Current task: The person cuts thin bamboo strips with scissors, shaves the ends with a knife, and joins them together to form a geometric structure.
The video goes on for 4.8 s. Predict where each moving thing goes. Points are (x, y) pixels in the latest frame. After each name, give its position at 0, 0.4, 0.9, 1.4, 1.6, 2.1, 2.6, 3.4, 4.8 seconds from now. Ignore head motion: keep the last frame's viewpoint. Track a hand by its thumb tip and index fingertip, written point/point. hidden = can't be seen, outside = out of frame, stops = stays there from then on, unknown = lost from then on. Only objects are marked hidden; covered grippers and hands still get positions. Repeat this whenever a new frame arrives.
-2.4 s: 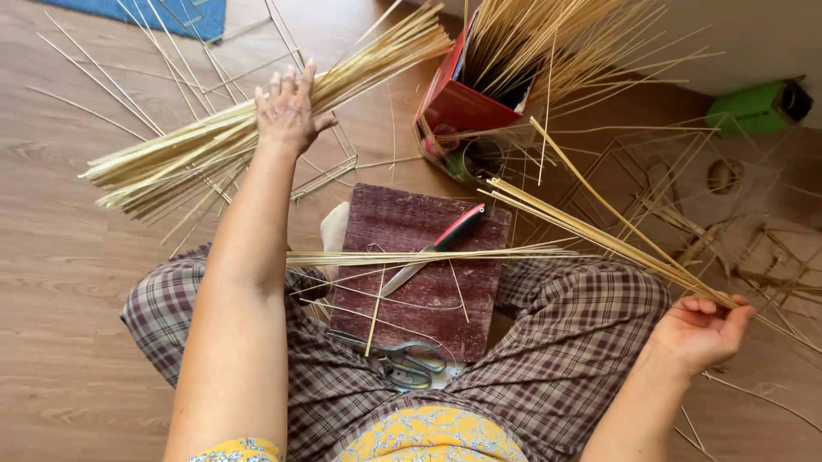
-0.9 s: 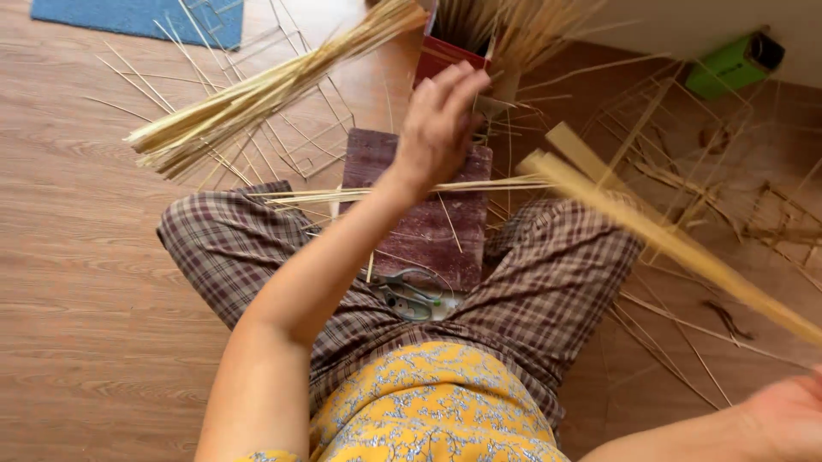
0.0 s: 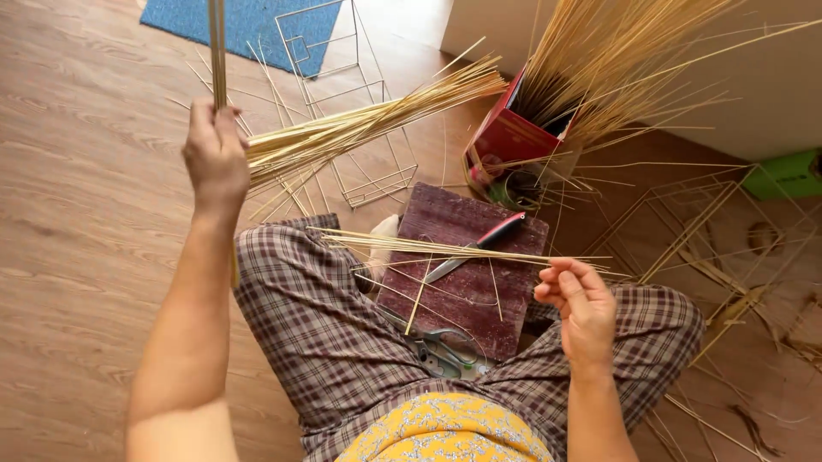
knife with red and black handle: (475, 248) (475, 248) (475, 248) (463, 231) (481, 232) (719, 260) (672, 327) (529, 278) (544, 259)
bunch of long bamboo strips: (220, 90) (330, 62) (344, 93) (345, 129) stops
small bunch of thin bamboo strips: (456, 250) (456, 250) (456, 250) (465, 236) (461, 261) (480, 261) (519, 144) (475, 217) (481, 238)
left hand: (230, 110)/(243, 115) (324, 99)/(320, 78) (344, 123)/(335, 104) (415, 275)/(431, 222) (418, 265)/(417, 246) (446, 259)/(442, 256) (484, 225)/(493, 222) (469, 242)/(470, 243) (468, 295)/(468, 274)
right hand: (567, 274)/(556, 262) (550, 280)/(541, 272) (521, 234)/(516, 225) (510, 216)/(498, 207) (529, 216)/(520, 214) (670, 298)/(689, 292) (623, 328)/(626, 323) (514, 305)/(510, 297) (521, 278)/(522, 281)

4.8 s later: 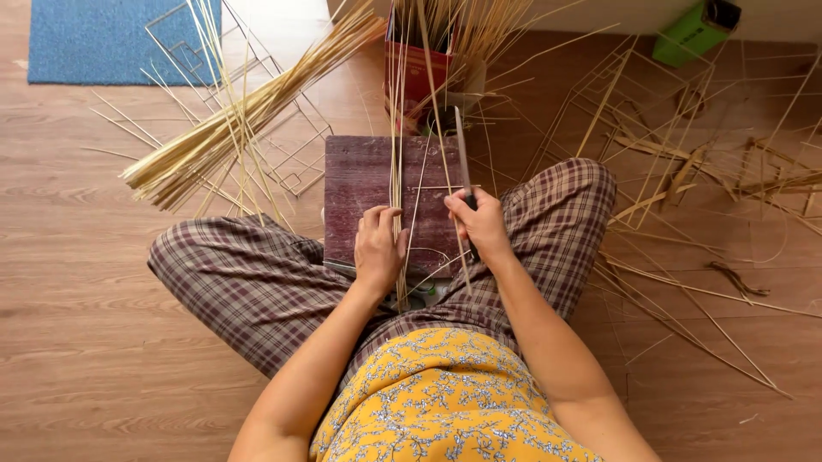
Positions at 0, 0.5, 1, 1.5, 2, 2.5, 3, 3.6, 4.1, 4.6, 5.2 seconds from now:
knife with red and black handle: (465, 177) (427, 204) (509, 251) (519, 353) (496, 353) (496, 353) (497, 348) (497, 331) (453, 308) (434, 314) (397, 282)
small bunch of thin bamboo strips: (397, 173) (406, 207) stops
single thin bamboo strip: (444, 160) (409, 223) (336, 258) (492, 299) (468, 306) (470, 309) (471, 303) (469, 282) (395, 279) (381, 247) (246, 185)
left hand: (407, 232)/(398, 212) (452, 314)/(482, 297) (463, 300)/(502, 275) (477, 306)/(495, 287) (464, 309)/(473, 291) (456, 306)/(480, 290) (461, 297)/(475, 281) (459, 289)/(466, 264) (435, 305)/(404, 238) (391, 264)/(391, 228) outside/(48, 103)
right hand: (448, 200)/(452, 204) (431, 222)/(416, 232) (527, 263)/(480, 228) (552, 366)/(521, 282) (525, 362)/(494, 286) (517, 371)/(498, 288) (524, 358)/(502, 278) (523, 332)/(498, 258) (477, 302)/(444, 246) (414, 268)/(375, 221) (364, 250)/(338, 226)

